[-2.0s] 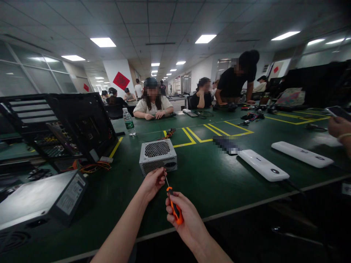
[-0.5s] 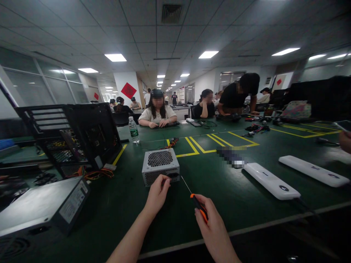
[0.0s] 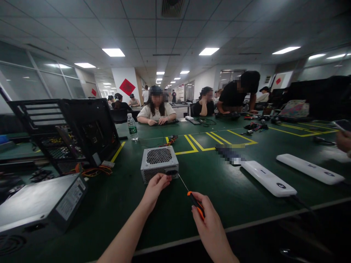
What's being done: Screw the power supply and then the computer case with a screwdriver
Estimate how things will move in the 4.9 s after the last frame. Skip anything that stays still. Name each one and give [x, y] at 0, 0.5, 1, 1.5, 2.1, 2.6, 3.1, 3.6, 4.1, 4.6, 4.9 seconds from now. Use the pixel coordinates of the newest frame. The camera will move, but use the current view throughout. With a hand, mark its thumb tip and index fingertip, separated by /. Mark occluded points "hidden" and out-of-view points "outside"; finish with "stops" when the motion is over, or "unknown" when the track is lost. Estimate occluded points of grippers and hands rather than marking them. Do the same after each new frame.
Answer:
orange and black screwdriver: [192, 199] [190, 195] [190, 193] [192, 191] [187, 190] [188, 189] [189, 190] [190, 191] [190, 192] [189, 194] [188, 196]
left hand: [167, 175]/[168, 178] [166, 175]/[166, 178] [167, 175]/[166, 178] [167, 175]/[167, 178] [167, 175]/[167, 178] [174, 182]/[177, 184] [172, 181]/[174, 184] [171, 180]/[172, 182] [170, 178]/[171, 179] stops
right hand: [197, 206]/[192, 195] [194, 202]/[189, 192] [195, 198]/[190, 189] [196, 198]/[190, 188] [191, 196]/[184, 187] [192, 195]/[188, 186] [193, 195]/[189, 186] [194, 195]/[190, 186] [194, 198]/[189, 188] [194, 201]/[189, 189] [193, 202]/[188, 192]

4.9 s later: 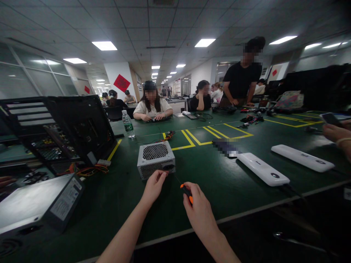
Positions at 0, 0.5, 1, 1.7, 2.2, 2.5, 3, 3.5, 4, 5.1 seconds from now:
orange and black screwdriver: [185, 190] [186, 188] [187, 188] [187, 188] [181, 196] [181, 197] [180, 197] [180, 194] [179, 192] [177, 191]
right hand: [190, 195]/[184, 186] [190, 193]/[184, 184] [190, 193]/[185, 180] [189, 194]/[186, 184] [186, 203]/[181, 194] [185, 203]/[180, 196] [183, 204]/[179, 195] [183, 200]/[178, 192] [181, 198]/[178, 190] [179, 197]/[175, 188]

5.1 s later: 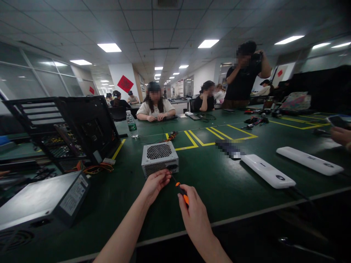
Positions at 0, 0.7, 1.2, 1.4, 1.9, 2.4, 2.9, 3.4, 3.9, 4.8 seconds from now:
orange and black screwdriver: [182, 191] [179, 195] stops
right hand: [184, 196]/[180, 187] [179, 191]/[178, 190] [177, 190]/[172, 192] [178, 190]/[172, 192] [178, 190]/[173, 191] [178, 190]/[173, 192] [176, 189]/[173, 192] [175, 190]/[174, 192] [175, 192]/[175, 192] [177, 190]/[178, 191]

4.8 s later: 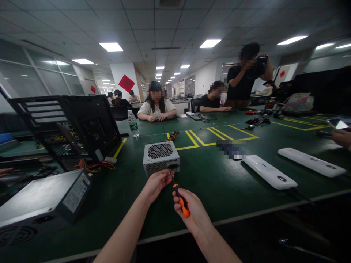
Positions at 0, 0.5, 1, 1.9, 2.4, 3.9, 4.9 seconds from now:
right hand: [178, 189]/[179, 190] [178, 187]/[177, 189] [177, 199]/[178, 184] [175, 187]/[172, 190] [175, 187]/[178, 190] [177, 193]/[178, 190] [179, 200]/[176, 190]

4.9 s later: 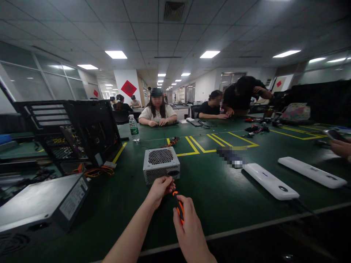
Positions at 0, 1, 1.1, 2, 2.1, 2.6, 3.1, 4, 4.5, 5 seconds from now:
left hand: [173, 177]/[174, 182] [175, 177]/[174, 184] [175, 176]/[174, 184] [173, 178]/[175, 181] [172, 180]/[175, 179] [169, 176]/[176, 170] [169, 177]/[173, 173] [162, 178]/[169, 175] [163, 178]/[165, 182] [171, 179]/[172, 186]
right hand: [179, 209]/[176, 198] [181, 207]/[177, 197] [179, 211]/[177, 196] [183, 205]/[178, 197] [183, 202]/[178, 197] [185, 196]/[181, 196] [182, 207]/[180, 198] [178, 213]/[175, 214] [170, 239]/[172, 217] [174, 230]/[172, 221]

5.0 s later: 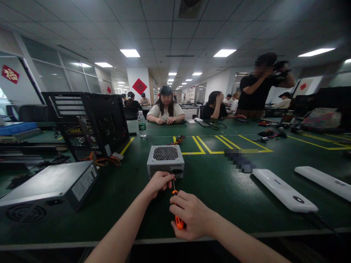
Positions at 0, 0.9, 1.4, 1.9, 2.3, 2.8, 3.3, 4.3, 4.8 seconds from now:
left hand: [175, 175]/[175, 181] [172, 171]/[176, 177] [172, 172]/[175, 177] [172, 173]/[176, 177] [169, 175]/[168, 173] [171, 175]/[171, 161] stops
right hand: [175, 223]/[173, 215] [172, 229]/[172, 214] [172, 229]/[169, 213] [175, 225]/[171, 211] [175, 225]/[171, 207] [177, 221]/[171, 210] [172, 226]/[170, 210] [171, 236]/[172, 207] [171, 231]/[168, 209]

